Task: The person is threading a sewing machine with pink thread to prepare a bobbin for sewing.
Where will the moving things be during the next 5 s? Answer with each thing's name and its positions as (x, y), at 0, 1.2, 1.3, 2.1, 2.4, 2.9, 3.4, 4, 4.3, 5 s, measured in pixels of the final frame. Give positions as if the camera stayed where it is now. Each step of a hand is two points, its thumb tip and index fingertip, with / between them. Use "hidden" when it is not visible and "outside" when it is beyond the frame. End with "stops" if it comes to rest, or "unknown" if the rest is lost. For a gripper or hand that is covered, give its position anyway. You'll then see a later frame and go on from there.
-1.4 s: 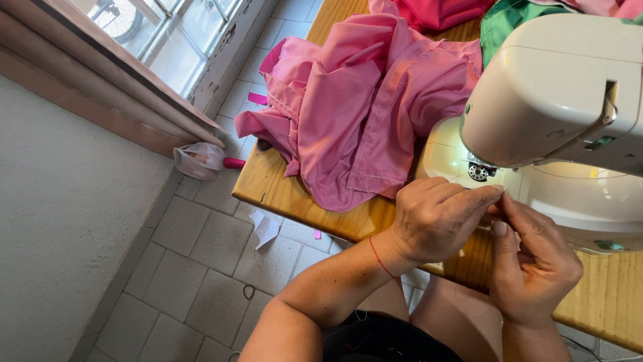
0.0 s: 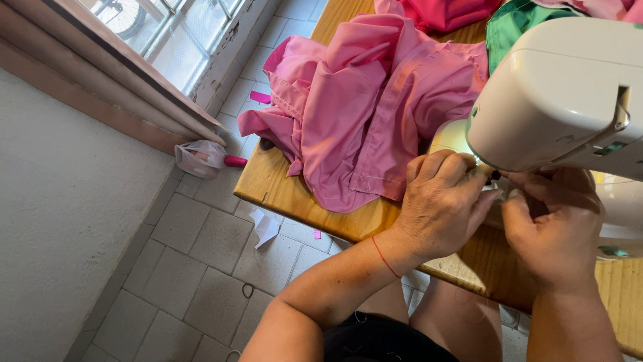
left hand: (497, 192)/(489, 171) (494, 190)/(487, 165) (493, 189)/(488, 164) (493, 188)/(486, 168) (494, 186)/(484, 174) (494, 187)/(484, 177) (492, 187)/(486, 166) (466, 146)/(464, 141) (473, 150)/(465, 149) (468, 148)/(466, 143)
right hand: (523, 195)/(507, 168) (512, 188)/(501, 167) (512, 189)/(501, 167) (511, 187)/(500, 167) (511, 189)/(500, 166) (529, 188)/(520, 184) (524, 184)/(532, 200) (523, 183)/(534, 198) (521, 180)/(531, 198) (530, 172)/(531, 171)

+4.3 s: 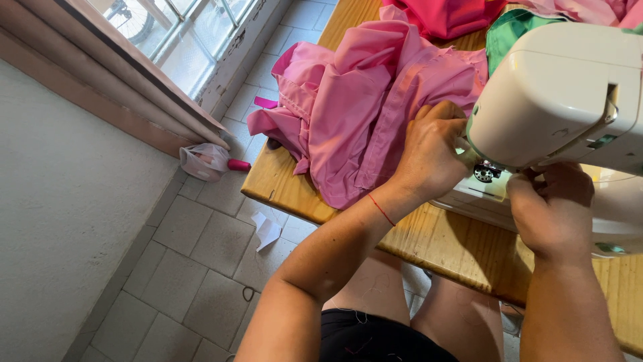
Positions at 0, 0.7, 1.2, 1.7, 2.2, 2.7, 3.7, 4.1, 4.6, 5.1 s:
pink sewing thread: (497, 167) (497, 167) (497, 167) (497, 168) (497, 167) (496, 167) (463, 144) (457, 139) (458, 140) hidden
left hand: (475, 152)/(468, 150) (471, 150)/(469, 145) (480, 152)/(467, 155) (470, 151)/(469, 148) (482, 158)/(474, 153) (484, 162)/(472, 148) (444, 112)/(439, 120) (425, 106)/(424, 110) (433, 119)/(436, 106) (469, 117)/(479, 126)
right hand: (522, 181)/(532, 198) (531, 174)/(531, 173) (529, 175)/(530, 175) (528, 163)/(529, 165) (522, 157)/(523, 157) (526, 161)/(528, 167) (495, 201)/(496, 190) (488, 187)/(495, 166) (516, 198)/(518, 186) (529, 210)/(513, 186)

